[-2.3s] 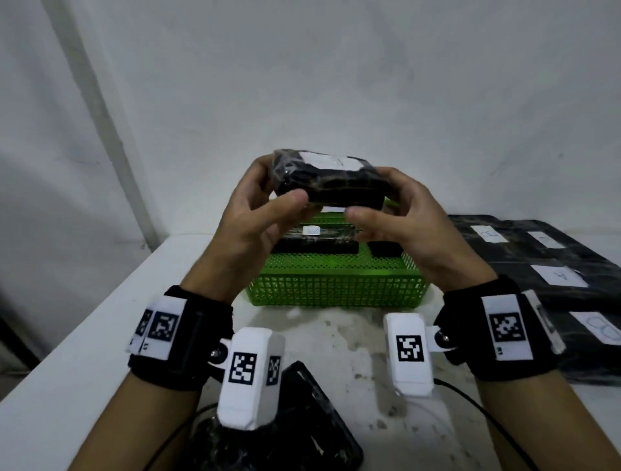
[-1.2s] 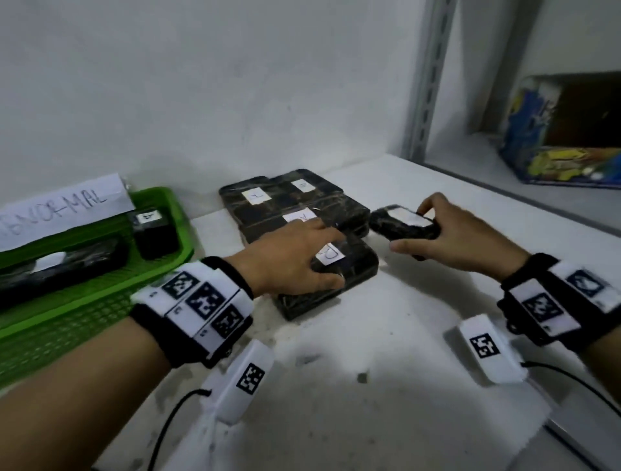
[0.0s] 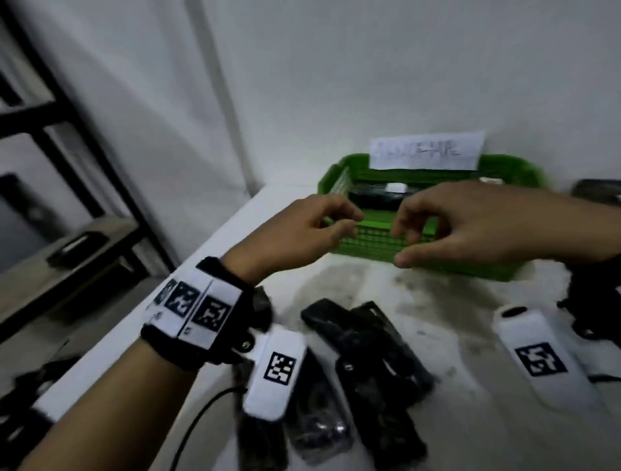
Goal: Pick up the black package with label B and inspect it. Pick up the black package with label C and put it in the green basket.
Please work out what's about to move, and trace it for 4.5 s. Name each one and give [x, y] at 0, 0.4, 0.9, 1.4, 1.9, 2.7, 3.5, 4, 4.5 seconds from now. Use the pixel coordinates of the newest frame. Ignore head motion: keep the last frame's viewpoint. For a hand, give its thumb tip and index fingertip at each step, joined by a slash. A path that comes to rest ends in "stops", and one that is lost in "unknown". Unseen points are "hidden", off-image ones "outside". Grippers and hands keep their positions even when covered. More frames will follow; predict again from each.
small black package with yellowish label C: [260, 307] [241, 306] [252, 235] [313, 158] [343, 155] [369, 156] [374, 149] [387, 149] [385, 147]
left hand: [354, 223]/[363, 220] [263, 320]/[246, 311] [285, 258]/[266, 225] [323, 172]/[318, 151] [360, 163]/[343, 136] [368, 164]/[371, 143] [372, 161]/[367, 133] [367, 142]/[376, 125] [369, 165]/[380, 130]
right hand: [388, 262]/[390, 240] [276, 376]/[270, 340] [282, 222]/[291, 236] [330, 173]/[335, 144] [355, 163]/[359, 144] [383, 152]/[390, 145] [385, 150]/[394, 139] [394, 151]/[396, 144] [397, 139]/[399, 131]

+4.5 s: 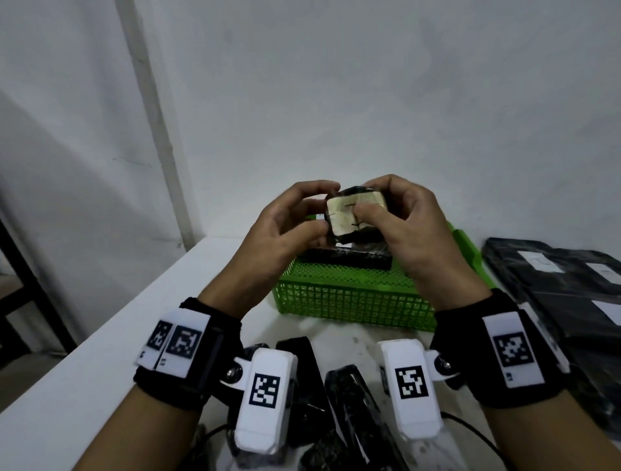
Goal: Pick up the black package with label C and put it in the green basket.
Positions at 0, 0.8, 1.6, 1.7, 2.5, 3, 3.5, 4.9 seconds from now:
small black package with yellowish label C: [355, 213] [342, 219] [354, 228] [356, 229] [362, 230] [356, 226] [402, 225] [422, 275]
left hand: [329, 226]/[339, 193] [338, 218]/[328, 202] [349, 250]/[354, 197] [351, 243]/[351, 199] [349, 237]/[345, 205] [334, 223]/[341, 216] [380, 223]/[383, 205] [377, 254]/[383, 257]
right hand: [354, 202]/[357, 196] [336, 225]/[339, 184] [359, 213]/[366, 215] [362, 215]/[368, 214] [356, 226]/[357, 212] [348, 254]/[357, 188] [406, 212]/[408, 198] [405, 236]/[412, 237]

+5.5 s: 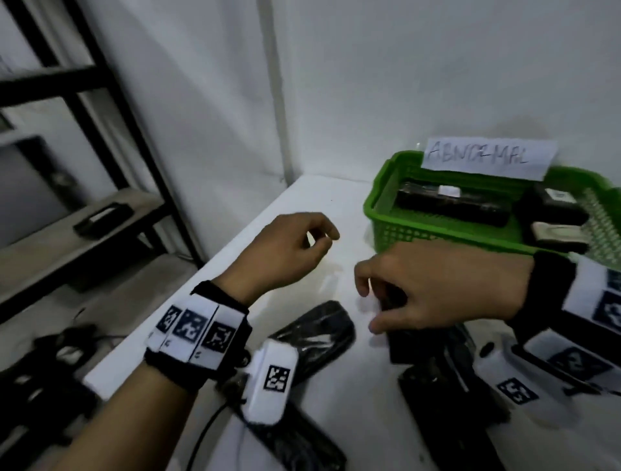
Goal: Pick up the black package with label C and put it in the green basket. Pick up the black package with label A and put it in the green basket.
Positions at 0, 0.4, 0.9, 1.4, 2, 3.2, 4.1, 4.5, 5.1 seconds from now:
long black package with yellowish label A: [293, 429] [283, 436] [347, 289] [486, 162] [497, 153] [518, 158] [590, 159] [579, 150] [610, 161]
left hand: [328, 239]/[339, 238] [241, 251]/[263, 246] [286, 232]/[307, 237] [446, 159]/[445, 139] [467, 153]/[463, 137] [492, 156]/[486, 110] [561, 137]/[554, 146] [536, 137]/[526, 130] [555, 148]/[571, 133]
right hand: [363, 331]/[360, 295] outside/[285, 405] [373, 256]/[374, 289] [517, 162]/[523, 154] [510, 151]/[549, 153] [556, 151]/[566, 126] outside [609, 146]/outside outside

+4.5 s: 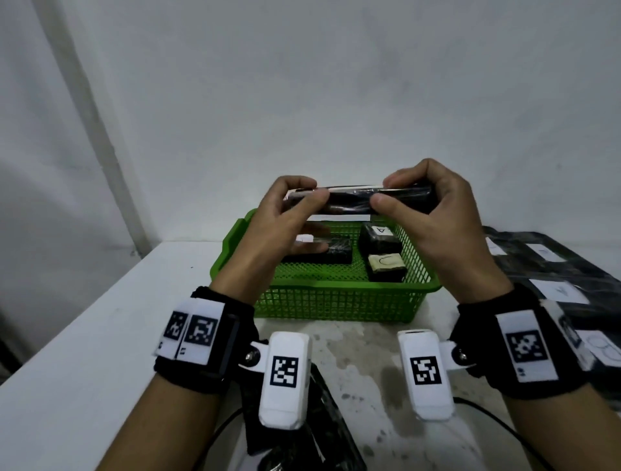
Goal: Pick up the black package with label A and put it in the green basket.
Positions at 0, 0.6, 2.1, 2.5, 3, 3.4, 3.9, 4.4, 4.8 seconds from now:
long black package with yellowish label A: [359, 199] [377, 207] [383, 189] [367, 194] [349, 197] [334, 225] [350, 224] [346, 222] [337, 215]
left hand: [325, 192]/[319, 186] [337, 200]/[345, 187] [371, 241]/[362, 215] [343, 241]/[345, 197] [317, 210]/[324, 177] [316, 210]/[299, 171] [326, 192]/[321, 169] [316, 191]/[313, 173] [273, 192]/[272, 183]
right hand: [371, 195]/[392, 188] [389, 210]/[415, 181] [372, 205]/[379, 183] [410, 153]/[374, 165] [380, 185]/[358, 180] [350, 216]/[344, 198] [349, 239]/[340, 216] [344, 250]/[341, 214] [336, 244]/[335, 209]

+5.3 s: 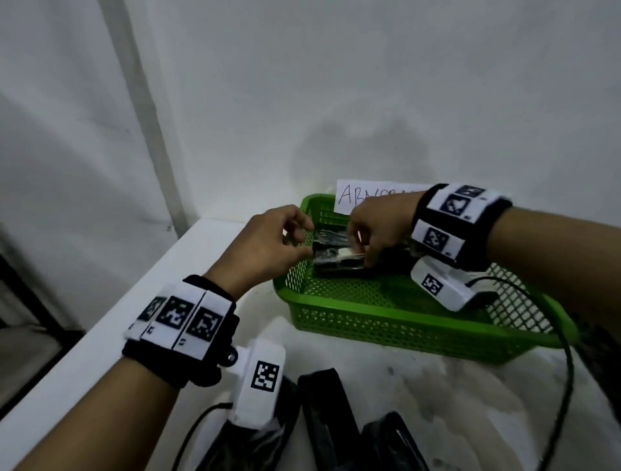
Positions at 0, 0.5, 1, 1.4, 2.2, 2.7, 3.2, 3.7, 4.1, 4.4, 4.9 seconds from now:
long black package with yellowish label A: [357, 257] [363, 271] stops
thick black package with white label A: [252, 437] [252, 437] [255, 431] [284, 300] [468, 242] [473, 238] [455, 254] [468, 253] [470, 247] stops
left hand: [311, 249]/[312, 230] [302, 215]/[304, 210] [218, 298]/[233, 290] [256, 358]/[257, 265] [454, 253]/[444, 209] [475, 240]/[451, 205] [451, 249]/[436, 217] [446, 247]/[438, 227] [450, 228]/[439, 204] [449, 258]/[439, 218] [463, 276]/[456, 227]
right hand: [364, 267]/[359, 255] [339, 247]/[344, 237] [290, 442]/[234, 392] [318, 289]/[303, 283] [478, 238]/[473, 219] [485, 228]/[490, 212] [458, 255]/[468, 223] [467, 244]/[472, 213] [477, 255]/[488, 202] [479, 243]/[498, 222] [489, 232]/[497, 208]

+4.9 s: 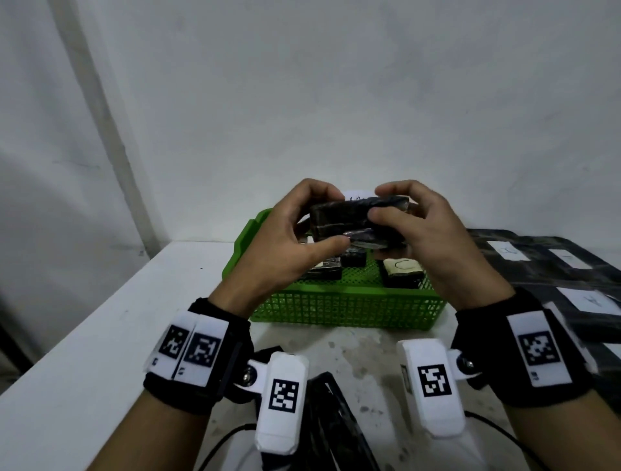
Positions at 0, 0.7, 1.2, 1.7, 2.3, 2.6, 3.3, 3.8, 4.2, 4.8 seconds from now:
thick black package with white label A: [359, 222] [362, 215] [366, 213] [353, 206] [352, 214] [374, 210] [365, 229] [390, 221] [313, 257] [284, 277]
left hand: [346, 239]/[340, 205] [320, 177]/[338, 206] [356, 244]/[344, 205] [344, 236]/[334, 199] [352, 230]/[338, 194] [363, 239]/[353, 185] [347, 243]/[345, 184] [351, 234]/[351, 207] [275, 224]/[280, 212] [251, 244]/[262, 240]
right hand: [368, 208]/[375, 191] [356, 231]/[366, 181] [357, 218]/[369, 182] [371, 194]/[367, 182] [377, 194]/[374, 159] [373, 213]/[388, 166] [366, 200]/[370, 192] [382, 217]/[384, 186] [312, 240]/[345, 244] [300, 288]/[271, 270]

